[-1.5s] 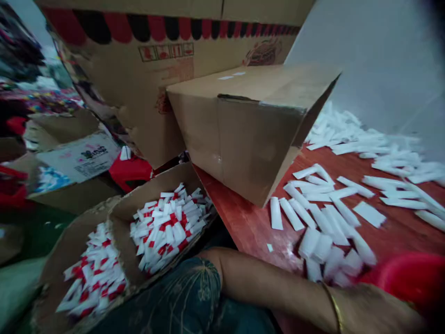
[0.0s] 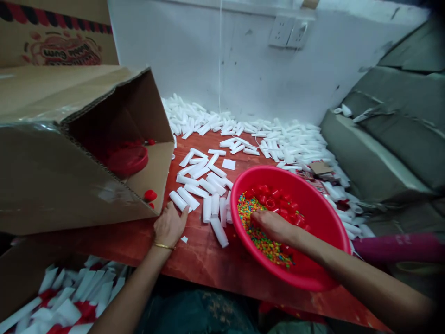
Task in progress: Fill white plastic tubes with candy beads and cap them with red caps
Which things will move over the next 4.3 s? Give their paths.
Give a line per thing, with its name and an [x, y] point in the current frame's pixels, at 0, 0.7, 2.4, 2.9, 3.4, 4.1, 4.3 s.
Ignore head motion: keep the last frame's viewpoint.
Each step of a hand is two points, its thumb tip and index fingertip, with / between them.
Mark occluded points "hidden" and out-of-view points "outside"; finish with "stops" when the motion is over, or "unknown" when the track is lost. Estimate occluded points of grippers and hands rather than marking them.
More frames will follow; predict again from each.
white plastic tube: [178, 200] [223, 207] hidden hidden hidden hidden hidden
white plastic tube: [207, 210] [207, 210] [207, 210] [207, 210] [201, 210] [251, 211] [255, 208]
red plastic cap: [253, 219] [264, 213] hidden hidden hidden hidden hidden
red plastic cap: hidden hidden hidden [267, 218] [243, 213] [268, 210] [272, 208]
left hand: [187, 205]/[175, 207] [224, 212]/[224, 203] unknown
right hand: [259, 221]/[255, 224] [264, 224]/[263, 211] [276, 217]/[275, 214] [273, 222]/[272, 218] [250, 220]/[244, 220] [268, 217]/[266, 206] [274, 213]/[269, 203]

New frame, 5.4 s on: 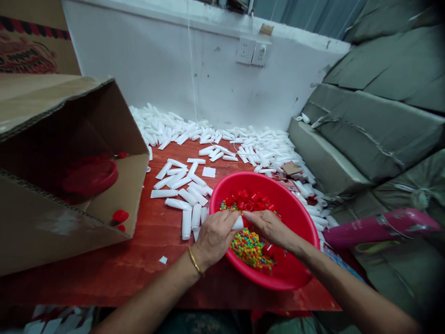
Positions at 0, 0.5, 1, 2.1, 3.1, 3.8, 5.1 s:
white plastic tube: [199, 251] [199, 251] [199, 251] [204, 243] [242, 225] stops
red plastic cap: hidden hidden hidden [231, 239] [254, 222] [260, 222] [252, 217]
right hand: [244, 212]/[255, 231] [267, 224]/[260, 223] [249, 233]/[250, 231] [238, 246]/[234, 239] [251, 227]/[247, 217] [255, 227]/[253, 221] [249, 226]/[248, 221]

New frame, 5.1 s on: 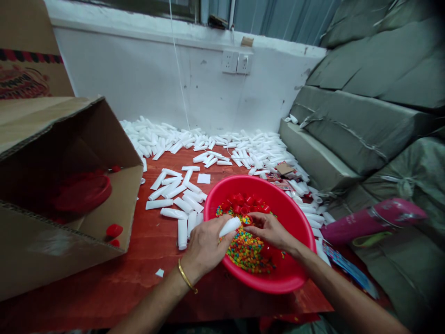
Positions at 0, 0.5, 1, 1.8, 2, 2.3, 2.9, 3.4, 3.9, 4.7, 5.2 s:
red plastic cap: [247, 221] [247, 221] [247, 227] [248, 225] [248, 226] [246, 227] [246, 227] [243, 230] [243, 227] [240, 232] outside
left hand: [233, 232]/[234, 219] [233, 232]/[234, 218] [234, 234]/[236, 221] [235, 236]/[237, 222] [234, 236]/[237, 222] [235, 237]/[239, 224] [236, 235]/[237, 222] [236, 239]/[236, 224] [235, 240]/[233, 227] [237, 241]/[231, 230] unknown
right hand: [244, 230]/[243, 225] [244, 230]/[239, 220] [242, 233]/[236, 221] [249, 230]/[244, 219] [250, 229]/[245, 220] [248, 230]/[243, 222] [249, 233]/[242, 220] [236, 216]/[248, 234] [237, 233]/[248, 237] [230, 215]/[244, 236] [269, 251]/[263, 252]

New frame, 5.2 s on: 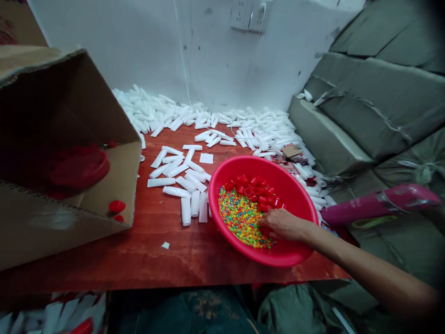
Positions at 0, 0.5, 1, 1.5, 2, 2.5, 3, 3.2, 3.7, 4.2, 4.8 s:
white plastic tube: [186, 211] [186, 211] [194, 208] [234, 202] [238, 201] [237, 199] [237, 200] [239, 204] [242, 210] [241, 215] [243, 214]
red plastic cap: hidden [237, 223] [253, 211] [258, 212] [260, 210] [259, 209] [258, 203] [259, 202] [259, 207] [255, 214] [253, 212]
right hand: [271, 230]/[265, 230] [240, 230]/[236, 229] [253, 222]/[246, 209] [254, 218]/[251, 208] [256, 215]/[252, 205] [254, 216]/[250, 206] [256, 211]/[253, 200] [256, 210]/[253, 200] [257, 212]/[253, 200] [255, 199]/[259, 222] [248, 201]/[257, 218]

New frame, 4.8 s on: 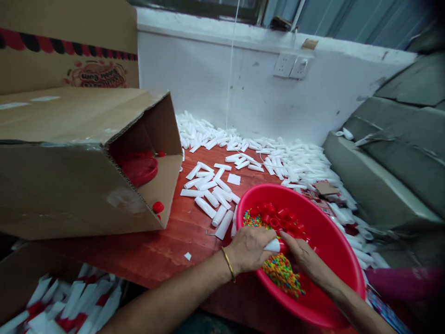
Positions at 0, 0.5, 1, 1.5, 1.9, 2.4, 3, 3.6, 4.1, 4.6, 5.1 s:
white plastic tube: [219, 216] [219, 216] [219, 216] [223, 213] [228, 214] [266, 235] [269, 241] [272, 245] [175, 275] hidden hidden
red plastic cap: hidden hidden [268, 224] [265, 239] [252, 240] [282, 236] [283, 243] [284, 248] [192, 271] hidden hidden
red plastic cap: hidden hidden hidden hidden hidden hidden hidden hidden hidden [265, 240] [258, 246]
right hand: [278, 232]/[286, 254] [295, 248]/[293, 243] [271, 230]/[268, 223] [271, 246]/[268, 239] [260, 248]/[255, 247] [281, 243]/[275, 229] [281, 248]/[276, 246] [283, 235]/[293, 257] [287, 229]/[286, 228] [277, 242]/[269, 245] [267, 254]/[261, 256]

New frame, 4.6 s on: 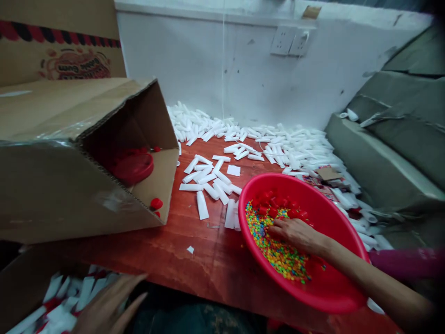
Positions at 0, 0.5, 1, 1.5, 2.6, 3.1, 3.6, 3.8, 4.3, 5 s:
white plastic tube: [202, 205] [209, 199] [274, 227] [278, 235] [265, 241] hidden hidden hidden hidden hidden
white plastic tube: [211, 191] [211, 191] [211, 191] [211, 191] [211, 191] [211, 191] [211, 191] [214, 192] [262, 213] [275, 229]
red plastic cap: [269, 230] [262, 237] [286, 230] [290, 232] [278, 235] hidden hidden hidden hidden hidden
red plastic cap: hidden hidden hidden hidden hidden hidden [265, 240] [274, 237] [293, 229] [296, 233]
left hand: [141, 294]/[149, 277] [210, 201]/[204, 200] [265, 233]/[270, 223] [274, 240]/[276, 230] [266, 246]/[267, 230] unknown
right hand: [281, 231]/[273, 234] [271, 243]/[265, 246] [283, 238]/[281, 229] [294, 239]/[284, 225] [281, 214]/[278, 216] [280, 212]/[273, 212] [270, 247]/[263, 244] [277, 247]/[269, 238] [289, 236]/[287, 225] [294, 240]/[290, 224]

